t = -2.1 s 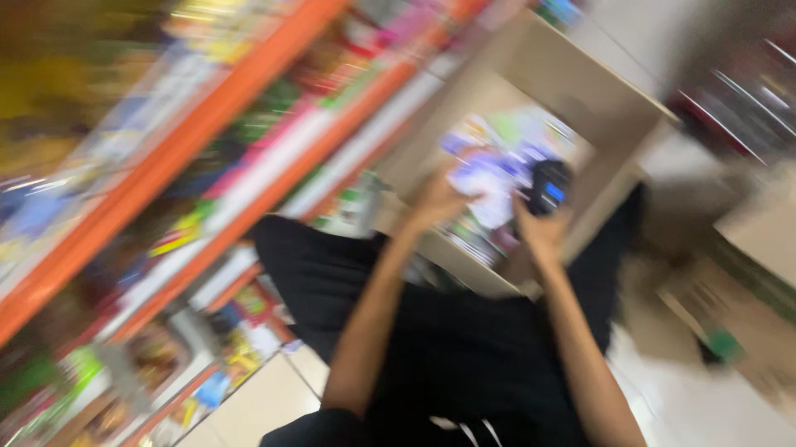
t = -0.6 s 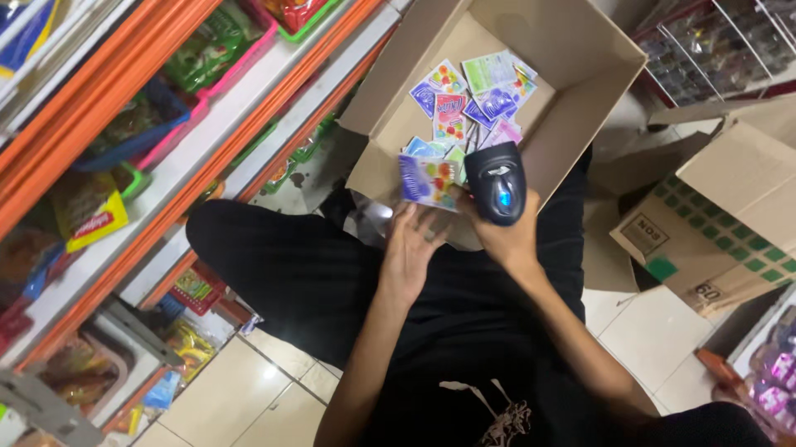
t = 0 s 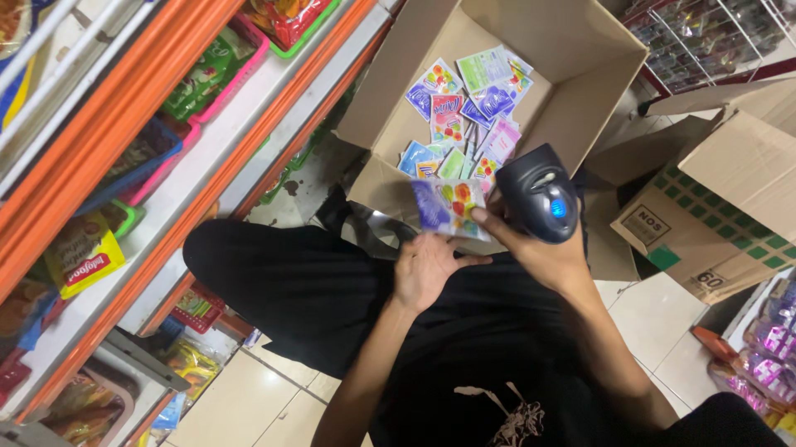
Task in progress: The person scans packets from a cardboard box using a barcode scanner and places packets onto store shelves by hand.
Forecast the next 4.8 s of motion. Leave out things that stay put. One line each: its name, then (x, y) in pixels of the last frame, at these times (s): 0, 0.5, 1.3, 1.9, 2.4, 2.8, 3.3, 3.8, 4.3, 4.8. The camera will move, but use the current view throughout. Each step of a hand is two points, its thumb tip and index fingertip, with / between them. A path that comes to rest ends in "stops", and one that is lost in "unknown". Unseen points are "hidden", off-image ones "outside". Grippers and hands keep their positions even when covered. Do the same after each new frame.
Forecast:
black barcode scanner: (539, 194) (537, 200) (509, 191) (475, 208) (500, 195) (532, 195) (543, 236) (586, 290) (581, 301) (583, 263)
purple Nutrijell packet: (450, 207) (447, 213) (447, 213) (421, 222) (436, 216) (462, 234) (478, 269) (498, 316) (497, 332) (513, 298)
left hand: (418, 237)/(460, 207) (405, 239)/(448, 203) (420, 242)/(440, 203) (426, 222)/(425, 204) (422, 228)/(431, 204) (429, 255)/(450, 222) (459, 277)/(450, 242) (470, 308)/(472, 262) (475, 330)/(460, 297) (486, 293)/(480, 258)
right hand: (477, 214)/(492, 209) (475, 220)/(490, 207) (473, 218)/(485, 206) (453, 239)/(463, 225) (471, 226)/(475, 207) (493, 230)/(504, 213) (505, 269)/(516, 251) (534, 326)/(557, 310) (536, 337)/(555, 321) (544, 307)/(547, 285)

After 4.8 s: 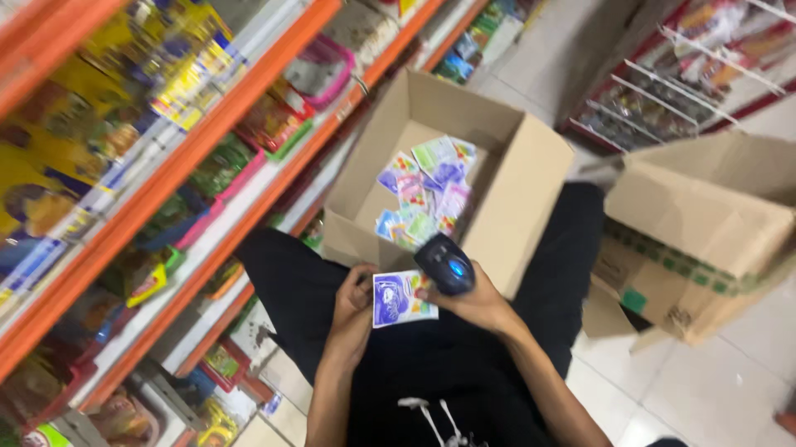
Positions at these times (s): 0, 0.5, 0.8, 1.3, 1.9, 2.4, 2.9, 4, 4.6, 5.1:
black barcode scanner: (445, 264) (464, 210) (467, 201) (434, 205) (349, 202) (308, 174) (327, 189) outside outside outside
purple Nutrijell packet: (404, 298) (401, 226) (406, 216) (362, 214) (268, 244) (251, 248) (89, 211) hidden hidden hidden
left hand: (387, 298)/(381, 273) (394, 240)/(372, 196) (406, 221)/(392, 182) (358, 217)/(326, 180) (277, 253)/(234, 218) (245, 275)/(171, 206) (146, 279)/(75, 220) unknown
right hand: (420, 298)/(427, 285) (418, 234)/(437, 223) (423, 223)/(437, 214) (393, 230)/(409, 223) (304, 241)/(309, 215) (272, 233)/(290, 210) (288, 233)/(283, 207) unknown

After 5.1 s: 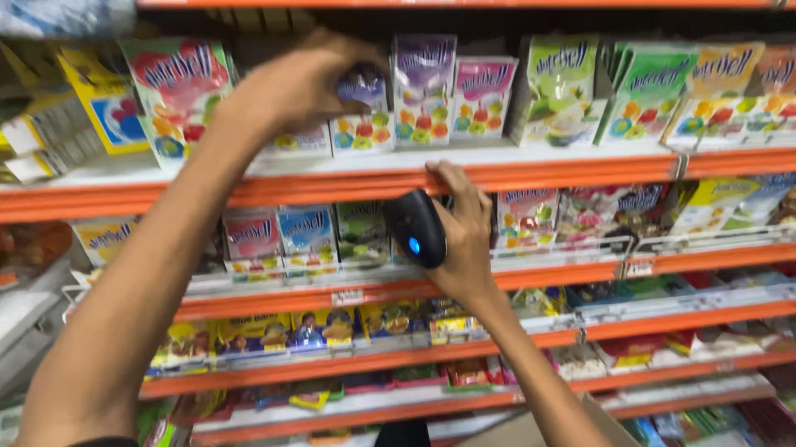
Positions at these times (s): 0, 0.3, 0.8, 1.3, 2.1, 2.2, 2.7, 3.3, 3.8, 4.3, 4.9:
black barcode scanner: (415, 228) (413, 224) (461, 305) outside outside outside outside outside outside outside outside
purple Nutrijell packet: (361, 109) (362, 89) hidden hidden hidden hidden hidden hidden hidden hidden hidden
left hand: (369, 113)/(386, 71) (384, 105)/(375, 78) (412, 158)/(410, 145) outside outside outside outside outside outside outside outside
right hand: (402, 237)/(414, 201) (405, 226)/(415, 193) (458, 288)/(468, 276) outside outside outside outside outside outside outside outside

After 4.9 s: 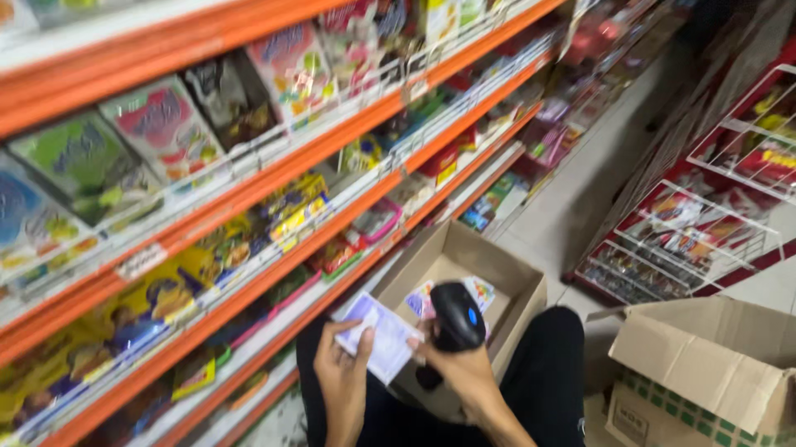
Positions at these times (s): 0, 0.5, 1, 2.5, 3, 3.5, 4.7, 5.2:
black barcode scanner: (456, 317) (478, 324) (507, 338) (504, 322) (503, 322) (431, 312) (383, 202) (310, 208)
purple Nutrijell packet: (378, 337) (404, 350) (440, 339) (439, 297) (459, 332) (379, 345) outside outside
left hand: (372, 335)/(363, 331) (388, 362)/(371, 350) (456, 366)/(429, 339) (414, 304)/(410, 285) (440, 320)/(433, 303) (365, 356)/(322, 323) outside unknown
right hand: (409, 347)/(428, 334) (436, 346)/(454, 342) (467, 354)/(481, 355) (476, 333)/(477, 321) (472, 348)/(477, 322) (404, 350)/(402, 325) (327, 250)/(331, 231) (258, 263)/(287, 248)

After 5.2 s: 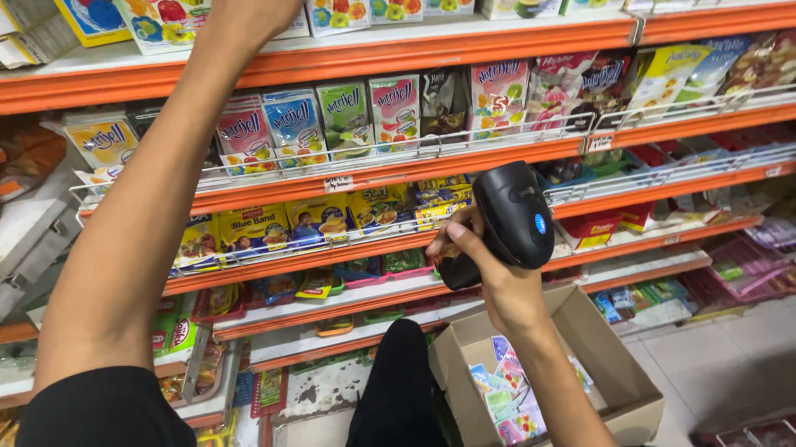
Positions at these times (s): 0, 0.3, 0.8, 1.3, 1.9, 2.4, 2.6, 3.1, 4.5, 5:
black barcode scanner: (511, 216) (479, 139) (374, 23) (558, 415) outside outside outside outside outside outside
purple Nutrijell packet: (360, 16) outside outside hidden hidden hidden hidden hidden hidden hidden
purple Nutrijell packet: (567, 374) (567, 374) (567, 374) (567, 374) (567, 374) (566, 405) outside outside outside outside
right hand: (454, 233)/(477, 235) (436, 165)/(446, 145) (399, 72)/outside (531, 414)/(534, 423) outside outside outside outside outside outside

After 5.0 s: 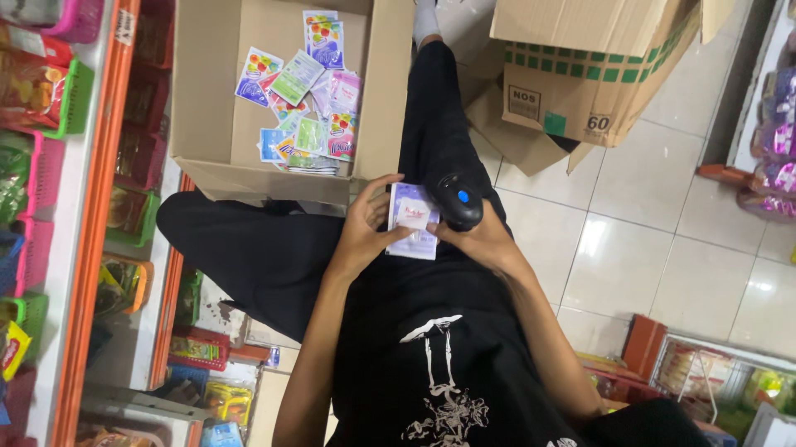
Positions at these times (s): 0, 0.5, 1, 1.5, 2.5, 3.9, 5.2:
black barcode scanner: (455, 200) (434, 206) (434, 237) (452, 241) (404, 195) (436, 100) hidden
purple Nutrijell packet: (413, 221) (391, 253) (400, 280) (411, 278) (370, 234) (331, 189) outside
left hand: (413, 230)/(396, 173) (397, 256)/(365, 215) (397, 274)/(368, 248) (408, 263)/(394, 233) (367, 238)/(342, 201) (320, 252)/(311, 222) unknown
right hand: (429, 229)/(441, 220) (406, 252)/(417, 227) (409, 285)/(421, 262) (417, 280)/(423, 251) (374, 239)/(381, 209) (360, 158)/(379, 120) outside

